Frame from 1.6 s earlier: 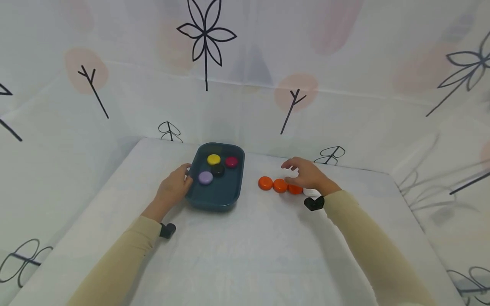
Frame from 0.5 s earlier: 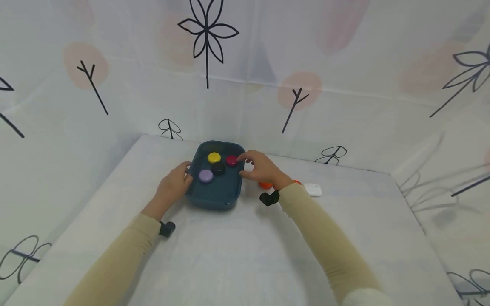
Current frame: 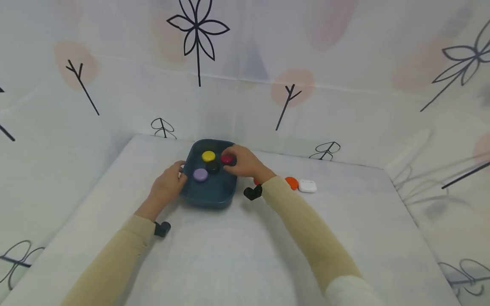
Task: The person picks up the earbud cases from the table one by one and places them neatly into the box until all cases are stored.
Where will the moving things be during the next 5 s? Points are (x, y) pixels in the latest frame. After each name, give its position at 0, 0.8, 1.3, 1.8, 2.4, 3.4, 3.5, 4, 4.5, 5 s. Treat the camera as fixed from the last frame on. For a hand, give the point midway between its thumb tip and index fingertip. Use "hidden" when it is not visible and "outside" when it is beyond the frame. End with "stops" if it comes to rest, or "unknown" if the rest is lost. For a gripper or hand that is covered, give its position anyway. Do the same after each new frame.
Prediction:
crimson round earbud case: (227, 158) (224, 160) hidden hidden hidden (222, 159) (221, 159) (221, 158) (230, 157) (244, 165)
right hand: (230, 162) (225, 163) (227, 162) (228, 160) (228, 158) (227, 161) (226, 162) (227, 160) (234, 159) (248, 168)

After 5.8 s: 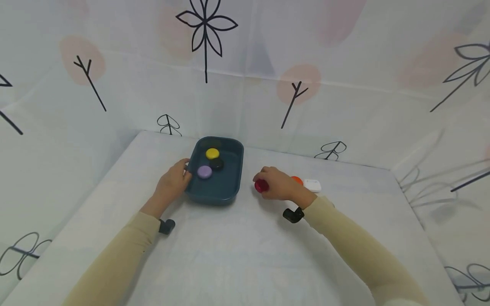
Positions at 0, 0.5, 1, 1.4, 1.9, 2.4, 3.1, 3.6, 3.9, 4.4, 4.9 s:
right hand: (265, 188) (267, 195) (268, 195) (268, 194) (268, 193) (262, 186) (248, 177) (235, 174) (225, 172) (213, 169) (206, 167)

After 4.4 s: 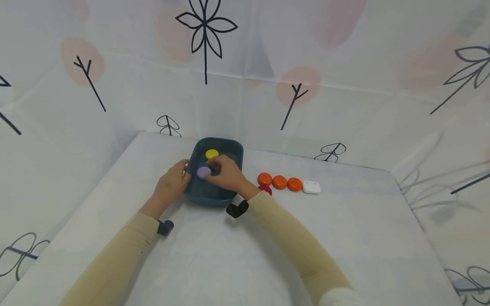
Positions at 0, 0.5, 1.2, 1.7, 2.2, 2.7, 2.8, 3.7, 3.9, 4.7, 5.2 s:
lavender round earbud case: (204, 173) (204, 173) (204, 172) (204, 171) (204, 172) (203, 171) (204, 171) (203, 168) (203, 168) (204, 170) (214, 173)

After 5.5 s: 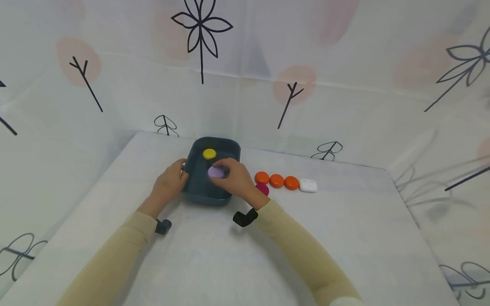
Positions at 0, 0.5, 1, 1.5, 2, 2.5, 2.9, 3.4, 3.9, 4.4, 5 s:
lavender round earbud case: (216, 173) (231, 175) (253, 179) (271, 185) (277, 192) stops
right hand: (220, 173) (237, 176) (259, 181) (276, 187) (282, 194) (281, 197) (281, 198) (281, 198) (279, 188) (271, 181) (252, 172)

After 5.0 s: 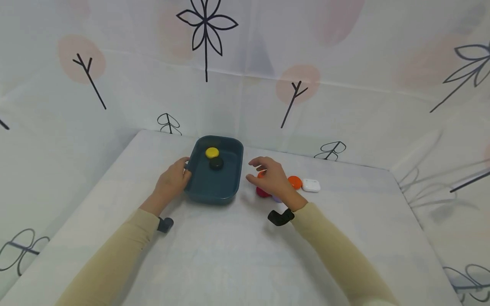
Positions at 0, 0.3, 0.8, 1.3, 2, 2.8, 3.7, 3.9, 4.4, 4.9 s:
right hand: (256, 171) (244, 164) (230, 159) (225, 162) (223, 162) (222, 162) (221, 163) (222, 163) (223, 163) (226, 163)

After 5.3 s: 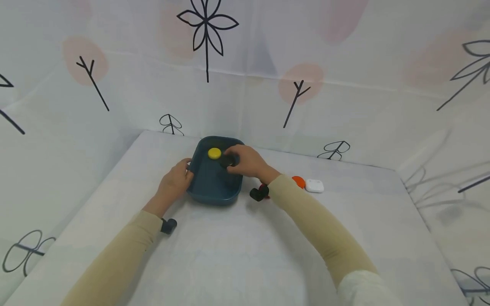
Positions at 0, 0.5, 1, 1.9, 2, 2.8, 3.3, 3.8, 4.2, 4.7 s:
black round earbud case: (227, 161) (239, 163) (256, 165) (288, 177) (291, 179) (299, 193) stops
right hand: (233, 162) (244, 164) (262, 166) (294, 179) (296, 180) (305, 194) (305, 197) (304, 197) (301, 189) (291, 177)

